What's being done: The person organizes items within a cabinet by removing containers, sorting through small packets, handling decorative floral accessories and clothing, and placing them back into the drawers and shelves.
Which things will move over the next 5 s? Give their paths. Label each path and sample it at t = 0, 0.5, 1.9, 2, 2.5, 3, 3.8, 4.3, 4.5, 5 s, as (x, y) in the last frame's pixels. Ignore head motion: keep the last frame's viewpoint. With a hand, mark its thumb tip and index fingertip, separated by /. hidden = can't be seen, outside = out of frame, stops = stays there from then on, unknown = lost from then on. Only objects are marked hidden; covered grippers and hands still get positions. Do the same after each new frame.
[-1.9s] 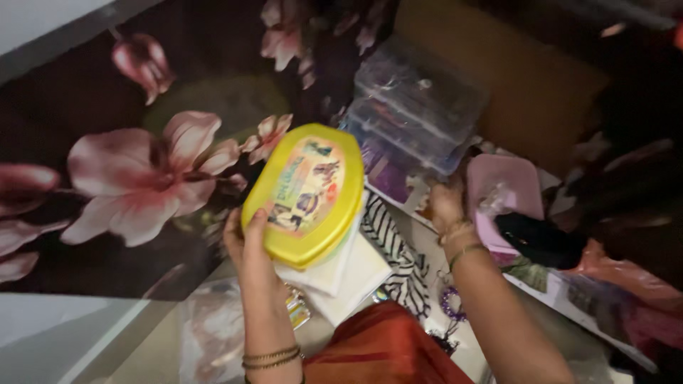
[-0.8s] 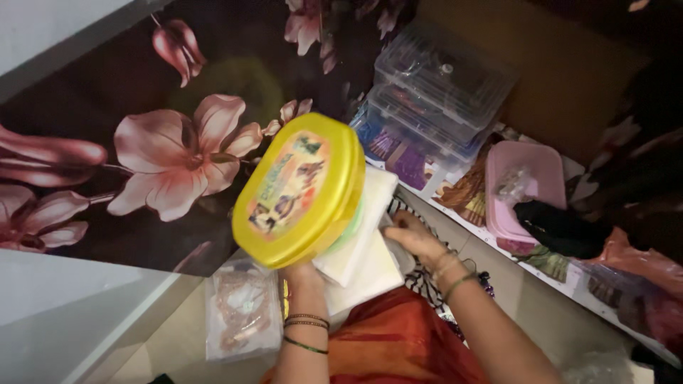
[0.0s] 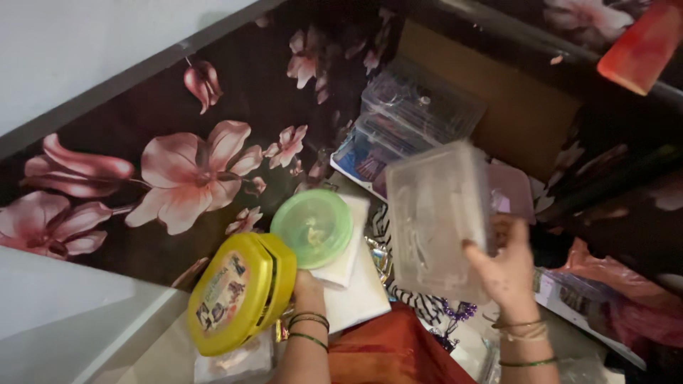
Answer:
round green-lidded container: (312, 227) (315, 228) (326, 215) (329, 213) (342, 212) (296, 201) (315, 200) (345, 208) (332, 205) (332, 199)
smaller flat white box: (341, 251) (345, 253) (352, 241) (358, 234) (380, 217) (343, 188) (359, 186) (390, 180) (437, 163) (429, 56)
larger flat white box: (357, 293) (361, 291) (356, 292) (364, 287) (424, 272) (455, 197) (429, 82) stops
translucent rectangular plastic box: (438, 222) (456, 113) (400, 84) stops
left hand: (284, 251)/(285, 241) (290, 240)/(289, 240) (323, 223)/(323, 229) (325, 223)/(325, 225) (323, 231)/(344, 227) (282, 231)/(302, 213) (303, 229)/(316, 214) (321, 230)/(332, 213) (298, 222)/(314, 204) (303, 218)/(310, 203)
right hand: (465, 241)/(491, 220) (431, 149)/(451, 156) (364, 269)/(362, 263) (376, 265)/(374, 260) (439, 272)/(433, 253) (492, 220)/(506, 186) (400, 150)/(414, 99) (416, 152)/(434, 117) (491, 141)/(503, 126) (459, 94)/(481, 89)

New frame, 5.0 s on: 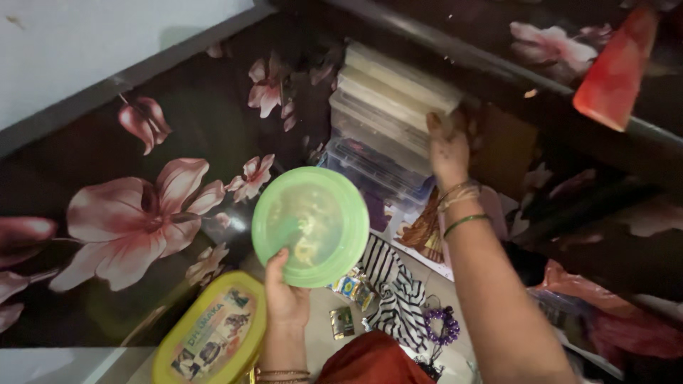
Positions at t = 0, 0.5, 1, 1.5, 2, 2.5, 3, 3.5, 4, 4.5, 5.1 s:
round green-lidded container: (311, 226) (336, 238) (413, 79) (401, 74) stops
pink lidded box: (491, 213) (491, 213) (491, 213) (491, 213) (491, 213) (491, 213) (474, 237) (423, 308) (368, 362) (356, 350) (356, 350)
black and white striped cloth: (393, 293) (393, 293) (393, 293) (393, 293) (392, 281) (347, 259) (338, 253) (338, 253) (338, 246) (404, 261) (442, 218)
small clear packet of white trinkets: (463, 222) (463, 222) (463, 222) (463, 222) (463, 222) (466, 242) (371, 271) (359, 276) (370, 303) stops
left hand: (281, 253)/(288, 235) (285, 253)/(299, 239) (307, 252)/(312, 219) (366, 270)/(350, 258) (420, 349)/(406, 318) (392, 290)/(370, 272) (380, 276)/(369, 269) (353, 278)/(346, 268) (328, 274)/(311, 262) (406, 268)/(402, 244) (409, 284)/(396, 263)
right hand: (434, 117)/(454, 111) (392, 221)/(379, 193) (420, 89)/(432, 82) (392, 231)/(399, 218) (459, 225)/(474, 214) (462, 253)/(458, 252) (467, 232)/(483, 241) (439, 296)/(438, 283) (368, 322)/(369, 314) (419, 262)/(431, 232) (458, 208)/(459, 186)

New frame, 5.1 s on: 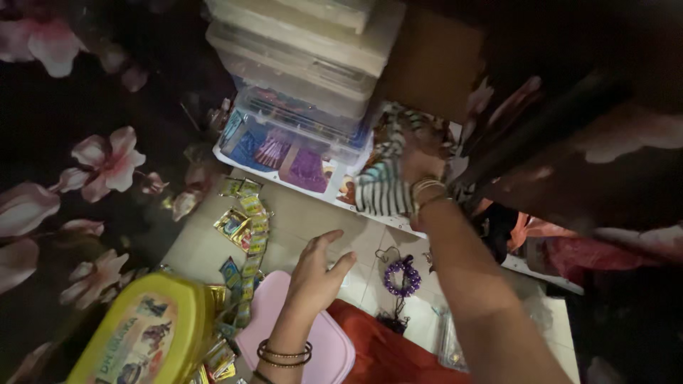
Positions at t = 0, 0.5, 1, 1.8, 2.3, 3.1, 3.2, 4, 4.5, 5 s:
yellow oval box with picture label: (144, 336) (144, 336) (137, 348) (125, 365) (250, 275) (345, 242) (369, 222) (413, 141) (424, 159) (424, 159)
pink lidded box: (297, 336) (297, 336) (291, 352) (331, 346) (420, 178) (413, 173) stops
black and white striped cloth: (391, 165) (381, 234) (375, 318) stops
left hand: (352, 255)/(338, 231) (330, 249)/(305, 229) (175, 321)/(231, 301) (168, 322)/(194, 303) (308, 269)/(300, 260) (334, 260)/(300, 241) (321, 253)/(288, 240) (320, 252)/(305, 233) (323, 253)/(309, 235) (231, 282)/(199, 269)
right hand: (409, 150)/(407, 123) (403, 223)/(406, 197) (315, 309)/(325, 281) (370, 308)/(372, 289) (417, 199)/(435, 197) (392, 220)/(386, 203) (418, 207)/(397, 198) (407, 156)/(406, 165) (388, 169)/(388, 164) (328, 265)/(323, 262)

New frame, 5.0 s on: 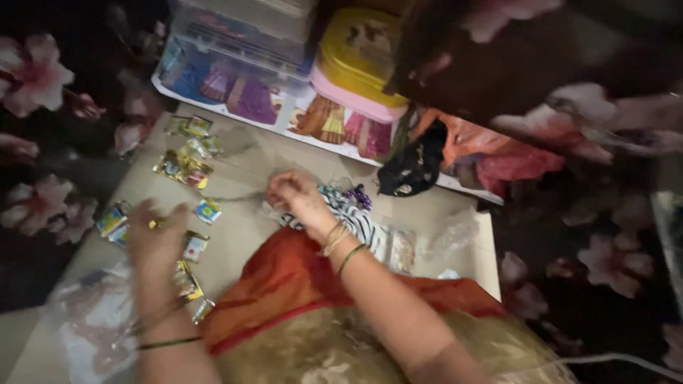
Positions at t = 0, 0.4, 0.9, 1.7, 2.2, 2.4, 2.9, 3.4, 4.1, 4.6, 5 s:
black and white striped cloth: (352, 221) (352, 221) (352, 221) (352, 221) (339, 219) (336, 222) (341, 332) (248, 292) stops
flat clear jewellery case: (98, 325) (127, 307) (156, 277) (365, 26) (346, 16) stops
small clear box of beads: (400, 252) (400, 252) (400, 252) (400, 252) (400, 252) (400, 252) (392, 248) (332, 224) (296, 152) (351, 12) (346, 2)
left hand: (185, 208)/(150, 200) (139, 304)/(79, 325) (130, 281)/(118, 300) (285, 169)/(289, 165) (334, 223)/(314, 181) (316, 222)/(316, 201) (313, 370)/(333, 303) (323, 212)/(312, 195) (274, 169)/(271, 150) (275, 177)/(271, 166) (205, 179)/(194, 170)
right hand: (278, 185)/(274, 183) (267, 219)/(263, 219) (241, 237)/(240, 237) (387, 85)/(422, 80) (405, 96)/(398, 98) (380, 197)/(382, 193) (384, 244)/(406, 217) (329, 248)/(331, 210) (316, 177)/(328, 145) (325, 40)/(368, 29) (304, 48)/(318, 22)

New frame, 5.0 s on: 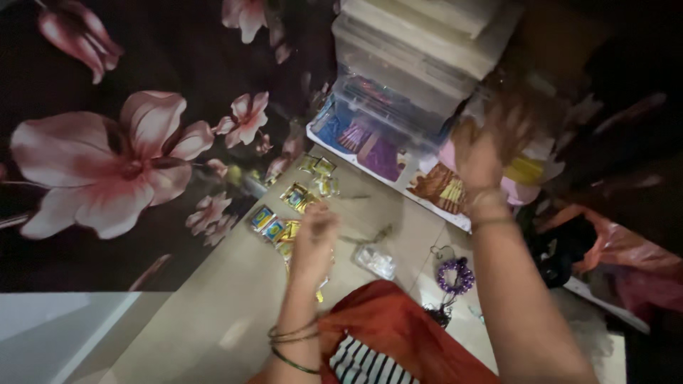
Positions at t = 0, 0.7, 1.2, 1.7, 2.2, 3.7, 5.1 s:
small clear packet of white trinkets: (376, 261) (372, 254) (532, 107) (537, 100) (537, 100) hidden hidden
small clear box of beads: (516, 95) (511, 76) stops
strip of blue and yellow sachets: (277, 233) (277, 233) (277, 233) (277, 233) (266, 229) outside outside
left hand: (338, 222)/(327, 210) (375, 252)/(357, 241) (380, 223)/(373, 210) (359, 219)/(349, 208) (274, 229)/(250, 225) outside outside
right hand: (460, 129)/(482, 109) (377, 273)/(385, 244) (509, 138)/(507, 145) (498, 169)/(503, 155) (462, 257)/(460, 245) outside outside

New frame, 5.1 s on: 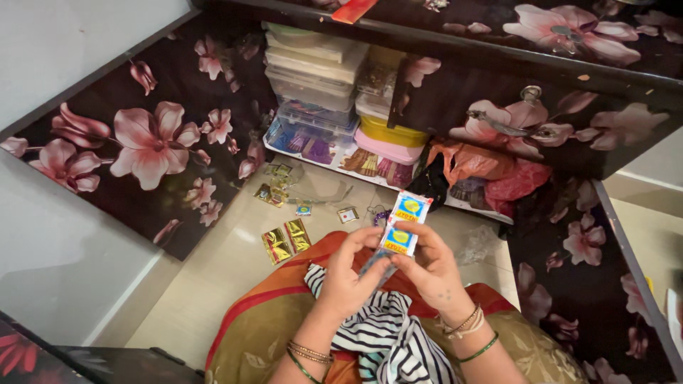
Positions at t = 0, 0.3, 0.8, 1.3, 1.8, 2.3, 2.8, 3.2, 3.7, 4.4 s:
strip of blue and yellow sachets: (403, 226) (392, 237) (373, 245) (386, 269) (357, 250) (374, 270) (370, 270) (383, 272) (369, 266) (371, 258)
left hand: (386, 263)/(380, 232) (385, 258)/(382, 238) (369, 242)/(363, 234) (401, 299)/(390, 241) (356, 240)/(358, 234) (378, 254)/(378, 247) (359, 241)/(360, 236) (380, 257)/(380, 243) (358, 249)/(350, 222) (369, 252)/(369, 244)
right hand: (395, 259)/(397, 226) (392, 258)/(389, 249) (381, 264)/(386, 252) (394, 254)/(398, 239) (373, 266)/(374, 247) (382, 268)/(386, 244) (370, 273)/(371, 256) (381, 264)/(378, 259) (369, 278)/(373, 244) (378, 272)/(384, 259)

